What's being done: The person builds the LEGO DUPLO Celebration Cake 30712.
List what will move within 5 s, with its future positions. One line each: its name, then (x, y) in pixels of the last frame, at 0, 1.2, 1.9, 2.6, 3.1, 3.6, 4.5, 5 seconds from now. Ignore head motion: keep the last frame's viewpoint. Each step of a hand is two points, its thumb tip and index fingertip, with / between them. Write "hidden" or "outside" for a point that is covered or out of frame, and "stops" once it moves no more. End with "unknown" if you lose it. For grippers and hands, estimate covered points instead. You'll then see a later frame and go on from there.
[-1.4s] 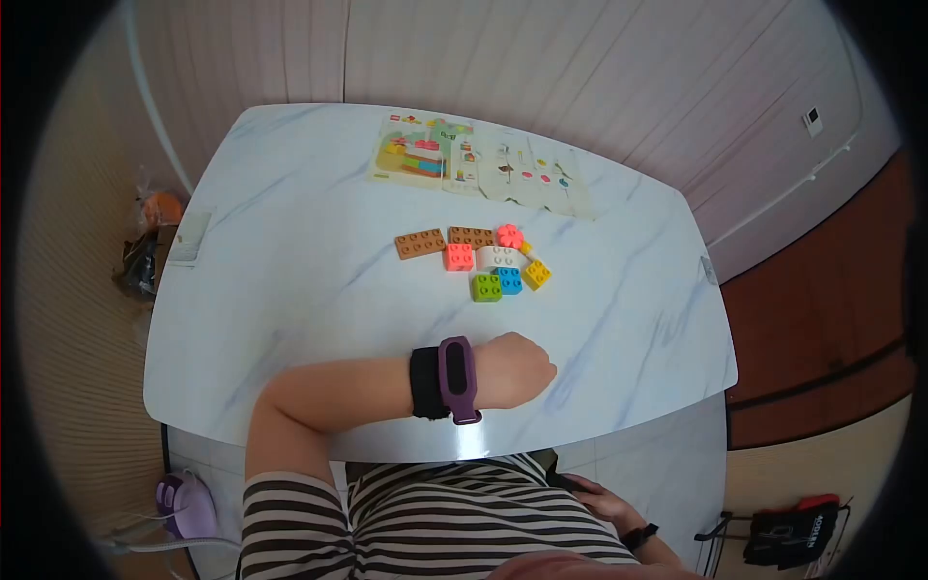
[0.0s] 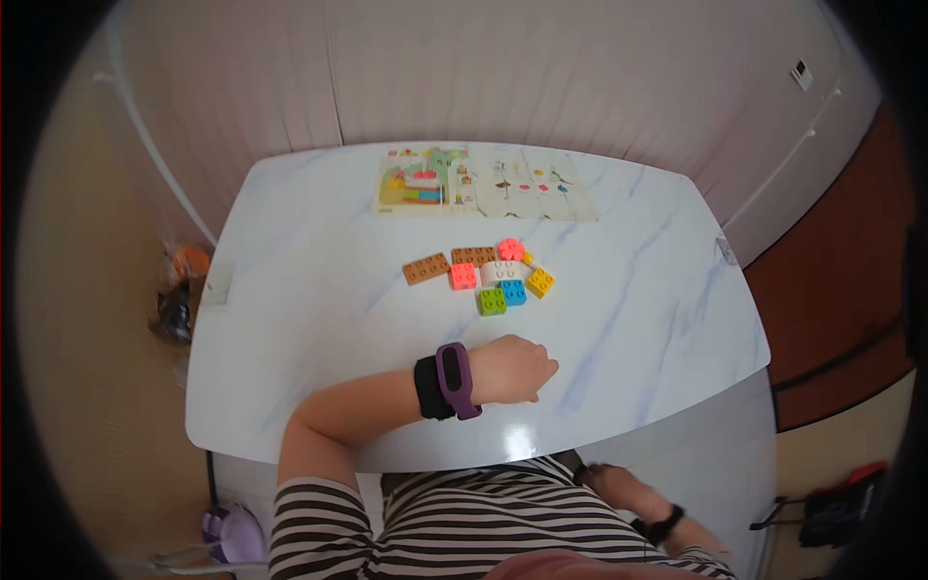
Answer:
left hand: (531, 401)/(528, 374) (428, 147)/(411, 112) (416, 142)/(391, 108) unknown
right hand: (585, 489)/(577, 479) (518, 143)/(534, 106) stops

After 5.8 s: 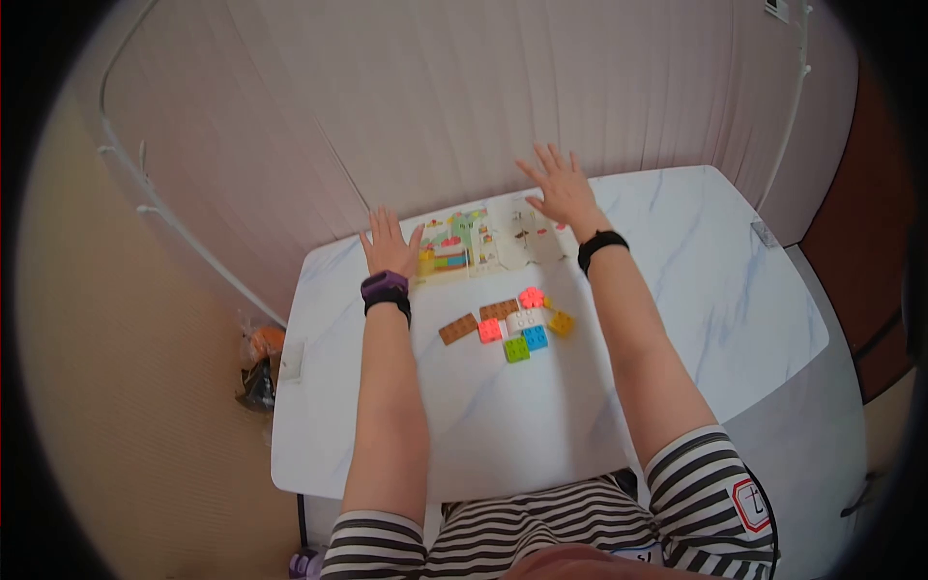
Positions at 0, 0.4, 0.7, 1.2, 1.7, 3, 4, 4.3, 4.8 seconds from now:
brown 2x4 DUPLO plate: (458, 329) (458, 329) (458, 329) (458, 329) (458, 329) (458, 329) (463, 326) (515, 359) (515, 356)
coral pink 2x2 DUPLO brick: (490, 331) (490, 331) (490, 331) (490, 331) (490, 322) hidden (460, 336) stops
left hand: (418, 229)/(388, 211) (317, 248)/(298, 237) (272, 322)/(297, 308) (491, 365)/(483, 329) (489, 348)/(491, 326) (465, 348)/(464, 343) (449, 342)/(441, 327) (494, 379)/(494, 359) (497, 388)/(506, 355)
right hand: (530, 199)/(520, 159) (635, 125)/(633, 87) (632, 256)/(641, 207) (505, 318)/(495, 260) (529, 337)/(497, 308) (556, 347)/(534, 324) (554, 350)/(530, 324) (562, 333)/(555, 315) (563, 351)/(556, 337)

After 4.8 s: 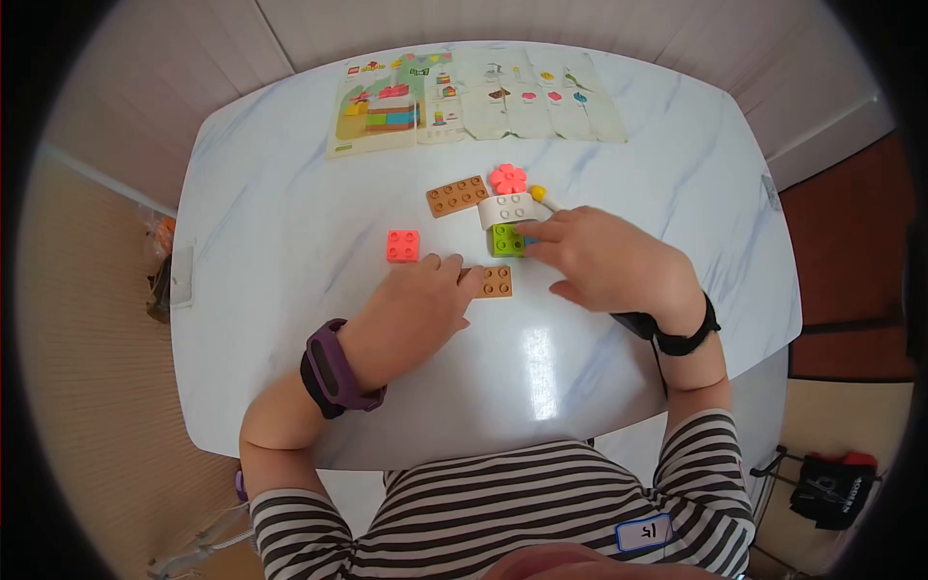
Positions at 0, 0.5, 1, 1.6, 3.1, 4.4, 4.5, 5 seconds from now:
lime green 2x2 DUPLO brick: (506, 239) (482, 248) (470, 253) (443, 264) (456, 278) (452, 280) (451, 280) (449, 273)
blue 2x2 DUPLO brick: (529, 241) (529, 241) (529, 241) (529, 241) (529, 241) hidden hidden (510, 241)
left hand: (453, 325)/(471, 278) (446, 276)/(469, 239) (444, 273)/(475, 245) (415, 276)/(422, 257) (438, 303)/(435, 264) (450, 290)/(433, 273) (450, 289)/(433, 273) (447, 287)/(431, 250)
right hand: (556, 285)/(549, 261) (527, 276)/(503, 265) (542, 328)/(511, 297) (537, 316)/(510, 286) (488, 291)/(486, 268) (498, 282)/(490, 266) (499, 283)/(489, 266) (514, 260)/(499, 237)

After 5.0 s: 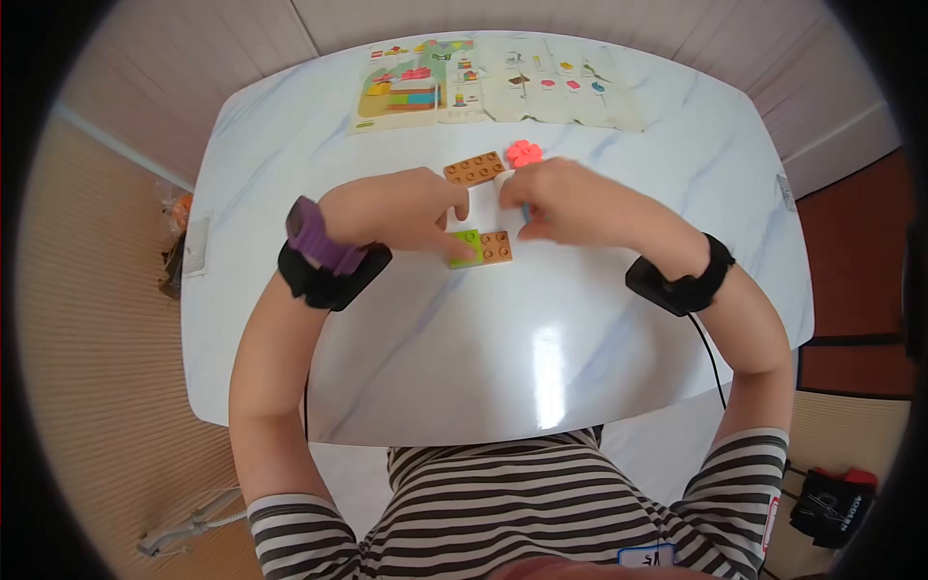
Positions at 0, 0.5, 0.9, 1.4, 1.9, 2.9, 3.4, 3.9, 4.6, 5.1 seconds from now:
brown 2x4 DUPLO plate: (486, 248) (489, 231) (487, 233) (485, 233) (484, 223) (489, 233) (487, 234) (488, 242) hidden hidden
lime green 2x2 DUPLO brick: (464, 246) (471, 230) (470, 230) (468, 229) (466, 220) (472, 231) stops
blue 2x2 DUPLO brick: (526, 213) (533, 207) (532, 209) (531, 210) (536, 215) (540, 220) (527, 203) (492, 218) (487, 224) (487, 225)
left hand: (462, 256)/(447, 220) (455, 245)/(448, 216) (455, 252)/(449, 218) (453, 248)/(450, 215) (451, 236)/(447, 208) (455, 252)/(449, 222) stops
right hand: (529, 233)/(516, 210) (557, 218)/(548, 191) (557, 225)/(549, 194) (556, 225)/(545, 196) (561, 230)/(551, 201) (565, 234)/(556, 207) (556, 221)/(550, 199) (518, 237)/(510, 214) (511, 239)/(505, 218) (507, 241)/(505, 220)

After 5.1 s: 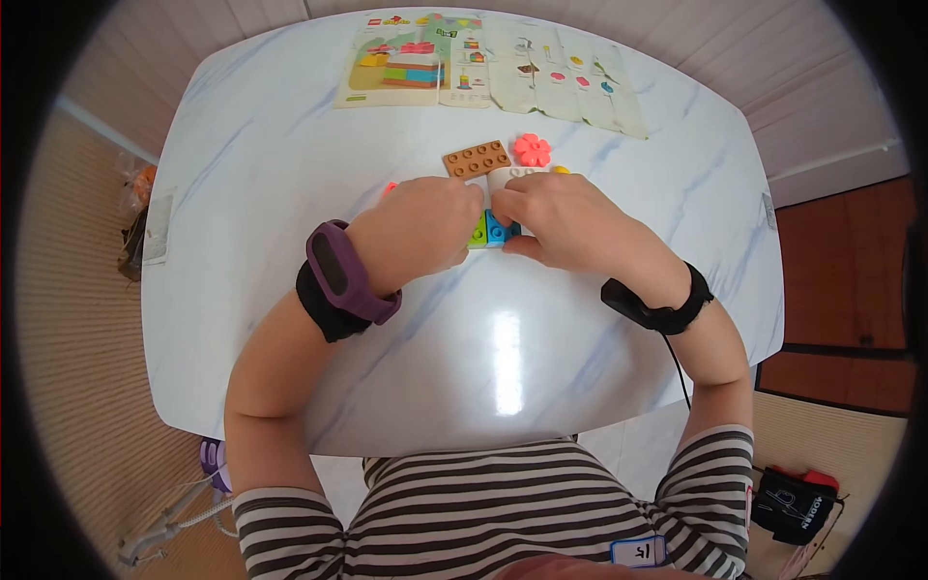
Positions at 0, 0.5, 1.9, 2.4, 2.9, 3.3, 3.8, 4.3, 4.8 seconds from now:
left hand: (451, 244)/(452, 217) (454, 249)/(455, 213) (463, 246)/(452, 223) (460, 255)/(451, 227) (456, 255)/(450, 228) (458, 254)/(451, 229) (456, 254)/(450, 228) (455, 255)/(450, 224) (462, 260)/(458, 229)

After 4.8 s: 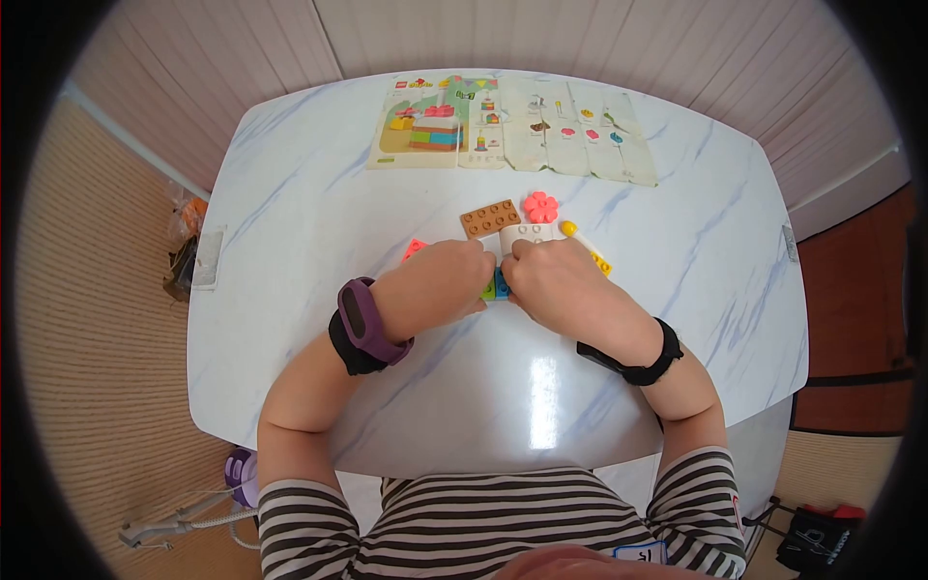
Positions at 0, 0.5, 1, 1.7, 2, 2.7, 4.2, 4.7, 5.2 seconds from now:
blue 2x2 DUPLO brick: (502, 286) (502, 288) (568, 263) (551, 263) stops
yellow 2x2 DUPLO brick: (602, 264) (602, 264) (596, 269) (588, 276) (591, 280) (584, 304) (510, 301) (507, 304) (513, 298)
left hand: (474, 308)/(471, 281) (471, 306)/(470, 280) (474, 302)/(471, 279) (473, 303)/(468, 280) (469, 309)/(473, 276) (474, 308)/(477, 279) (489, 305)/(485, 289) (491, 300)/(479, 294) (459, 278)/(451, 259)
right hand: (516, 292)/(523, 280) (514, 299)/(517, 279) (571, 282)/(568, 253) (605, 283)/(596, 261) (611, 291)/(597, 264) (591, 323)/(597, 291) (535, 296)/(540, 296) (534, 296)/(534, 296) (574, 273)/(568, 252)

